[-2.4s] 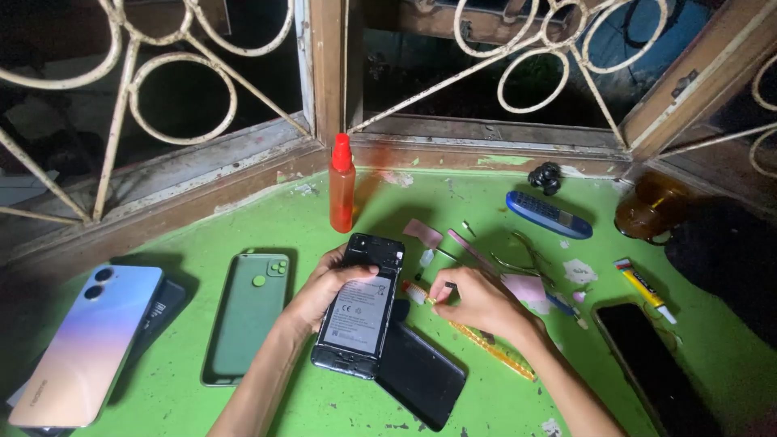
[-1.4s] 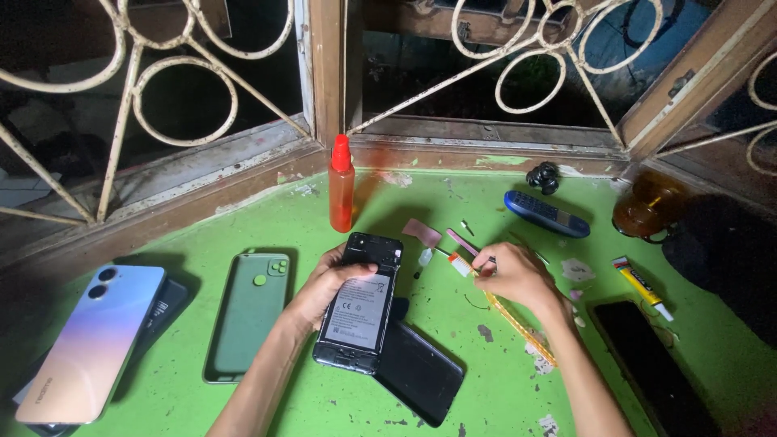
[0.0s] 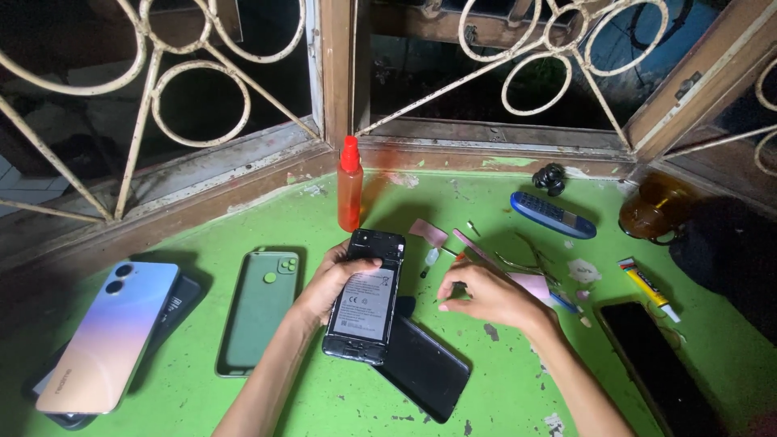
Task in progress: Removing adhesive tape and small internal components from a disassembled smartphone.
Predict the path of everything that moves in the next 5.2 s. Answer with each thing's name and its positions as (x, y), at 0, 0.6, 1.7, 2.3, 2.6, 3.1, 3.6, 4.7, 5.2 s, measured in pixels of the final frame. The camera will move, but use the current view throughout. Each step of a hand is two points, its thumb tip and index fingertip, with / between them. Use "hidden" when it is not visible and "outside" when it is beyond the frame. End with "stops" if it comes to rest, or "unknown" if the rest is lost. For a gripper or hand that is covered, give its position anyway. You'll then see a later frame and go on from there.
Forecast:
left hand: (382, 268)/(377, 258) (379, 265)/(375, 255) (383, 266)/(379, 258) (381, 266)/(377, 256) (384, 266)/(381, 257) (385, 267)/(382, 255) (387, 268)/(384, 256) (390, 271)/(387, 260) (398, 275)/(394, 263)
right hand: (448, 307)/(444, 304) (427, 327)/(417, 324) (431, 287)/(426, 284) (442, 251)/(435, 243) (442, 253)/(437, 250) (444, 253)/(435, 248) (437, 257)/(431, 243) stops

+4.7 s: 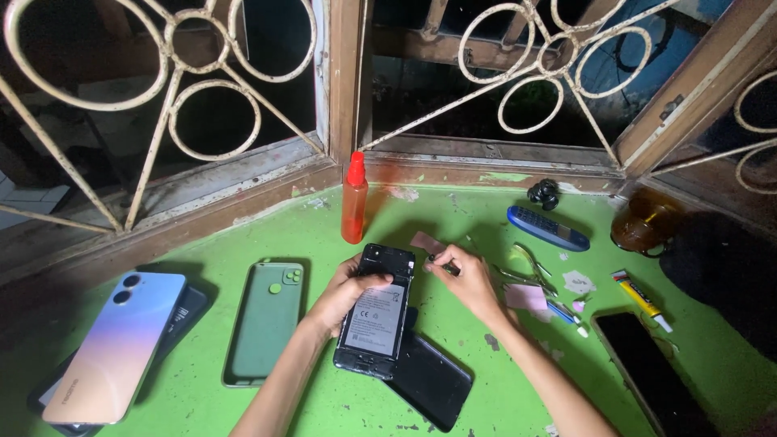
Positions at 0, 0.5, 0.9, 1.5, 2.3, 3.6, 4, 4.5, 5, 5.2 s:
opened black smartphone with exposed battery: (375, 312) (379, 316) (379, 316) (382, 317) (387, 319) (429, 304) (432, 293) (426, 278) stops
small black and green screwdriver: (446, 265) (445, 267) (444, 266) (441, 267) (443, 261) hidden hidden (433, 301) stops
left hand: (394, 284)/(391, 273) (402, 287)/(398, 275) (401, 284)/(397, 274) (403, 288)/(399, 275) (406, 293)/(402, 274) (410, 285)/(408, 281) (416, 283)/(414, 283) (405, 279)/(404, 265) stops
right hand: (432, 269)/(434, 264) (432, 268)/(433, 260) (433, 269)/(434, 244) (427, 271)/(425, 265) (438, 278)/(438, 253) (467, 249)/(457, 261) (488, 257)/(489, 232) (422, 311)/(428, 299) stops

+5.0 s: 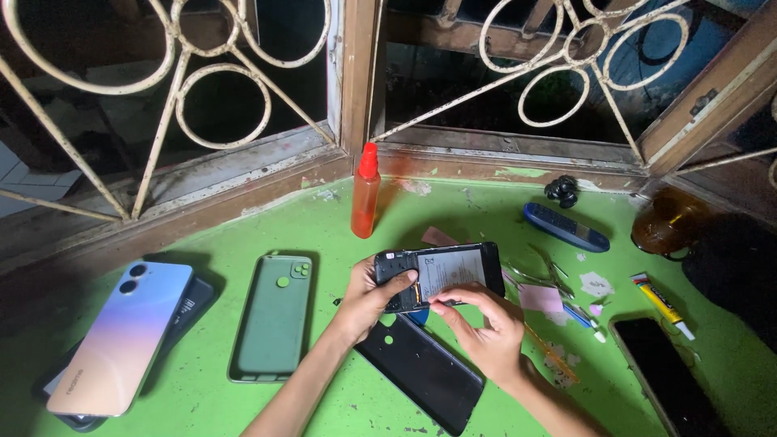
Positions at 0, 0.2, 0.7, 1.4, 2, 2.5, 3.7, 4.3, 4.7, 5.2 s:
small black and green screwdriver: (446, 302) (446, 301) (434, 310) (431, 300) (428, 305) (428, 302) (416, 287) (387, 336) (390, 330) (434, 289)
left hand: (417, 276)/(417, 262) (418, 276)/(418, 264) (418, 276)/(416, 265) (419, 276)/(418, 264) (420, 276)/(419, 268) (414, 268)/(414, 262) (419, 269)/(415, 263) (412, 269)/(407, 275) (409, 271)/(409, 265) (414, 274)/(413, 264)
right hand: (434, 313)/(441, 298) (434, 312)/(442, 296) (424, 319)/(429, 302) (420, 325)/(437, 301) (434, 309)/(430, 299) (415, 312)/(425, 295) (444, 279)/(446, 270) (397, 316)/(402, 308) (398, 353)/(380, 350) (441, 293)/(440, 268)

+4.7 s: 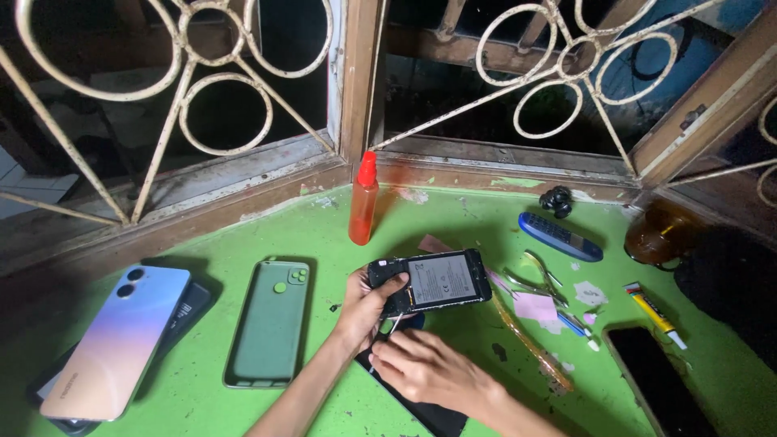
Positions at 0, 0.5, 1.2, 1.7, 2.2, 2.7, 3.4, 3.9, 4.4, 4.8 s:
small black and green screwdriver: (388, 336) (432, 296) (423, 308) (426, 311) (421, 309) (426, 301) (423, 303) (422, 302) (423, 304) (421, 310)
right hand: (396, 359)/(378, 356) (439, 300)/(438, 275) (431, 317)/(430, 297) (420, 318)/(424, 302) (421, 314)/(416, 303) (428, 312)/(432, 276) (427, 307)/(431, 287) (429, 303)/(429, 290) (421, 307)/(433, 290) (410, 321)/(427, 296)

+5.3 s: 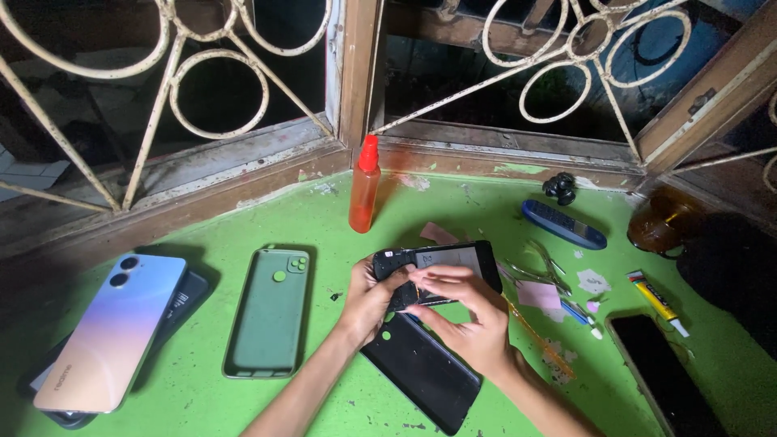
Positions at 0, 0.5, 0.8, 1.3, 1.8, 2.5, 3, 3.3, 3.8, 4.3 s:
right hand: (409, 310)/(420, 283) (426, 299)/(422, 282) (428, 296)/(432, 282) (421, 299)/(435, 283) (414, 307)/(435, 286) (426, 296)/(419, 277) (429, 295)/(430, 268) (419, 297)/(435, 283) (418, 297)/(422, 276) (432, 290)/(431, 262)

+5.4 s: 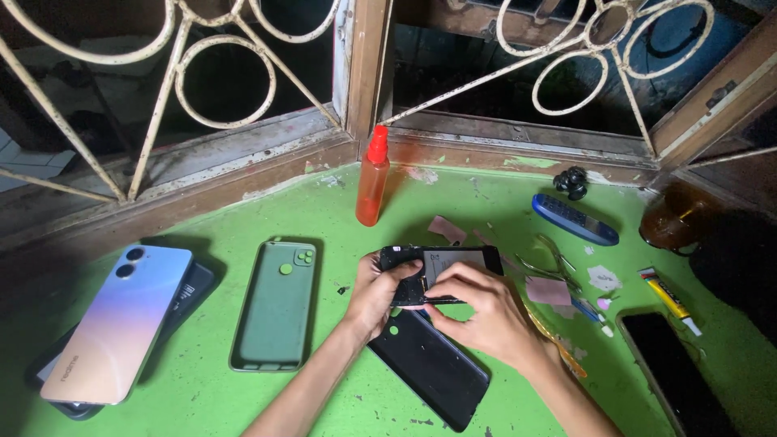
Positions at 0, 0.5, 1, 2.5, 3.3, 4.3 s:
opened black smartphone with exposed battery: (441, 276) (440, 279) (439, 275) (425, 253) (434, 263) (435, 258)
small black and green screwdriver: (438, 300) (433, 305) (431, 303) hidden hidden (466, 345)
left hand: (422, 265)/(424, 259) (420, 265)/(418, 248) (417, 251)/(413, 246) (401, 247)/(393, 223) (377, 229)/(399, 233) (395, 246)/(401, 235)
right hand: (427, 306)/(428, 295) (426, 304)/(428, 298) (425, 303)/(436, 303) (527, 286)/(505, 280) (424, 318)/(436, 305) (485, 359)/(473, 350)

